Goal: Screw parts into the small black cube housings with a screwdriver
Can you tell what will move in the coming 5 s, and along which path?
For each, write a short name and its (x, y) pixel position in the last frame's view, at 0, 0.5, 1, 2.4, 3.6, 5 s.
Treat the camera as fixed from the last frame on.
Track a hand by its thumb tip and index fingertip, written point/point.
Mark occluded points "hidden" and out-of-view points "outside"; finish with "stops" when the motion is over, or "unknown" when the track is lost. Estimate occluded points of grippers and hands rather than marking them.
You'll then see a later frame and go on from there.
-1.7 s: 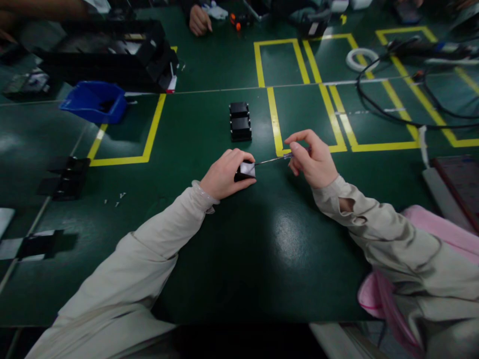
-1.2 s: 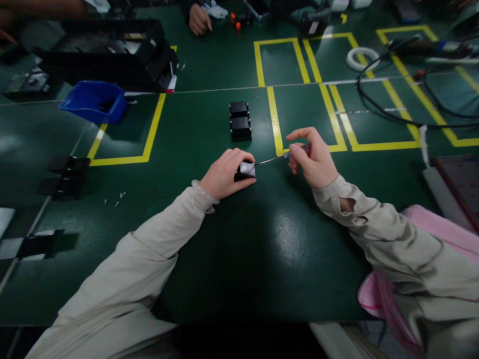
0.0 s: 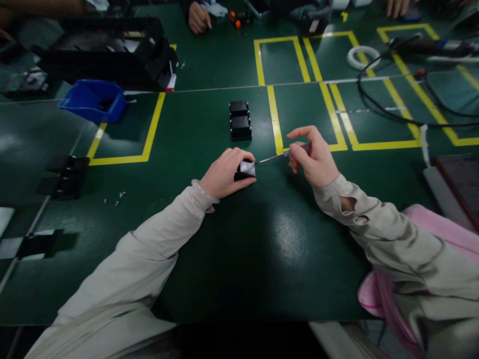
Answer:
right hand: (286, 145)/(290, 140) (288, 142)/(290, 146) (291, 138)/(295, 146) (299, 140)/(297, 146) stops

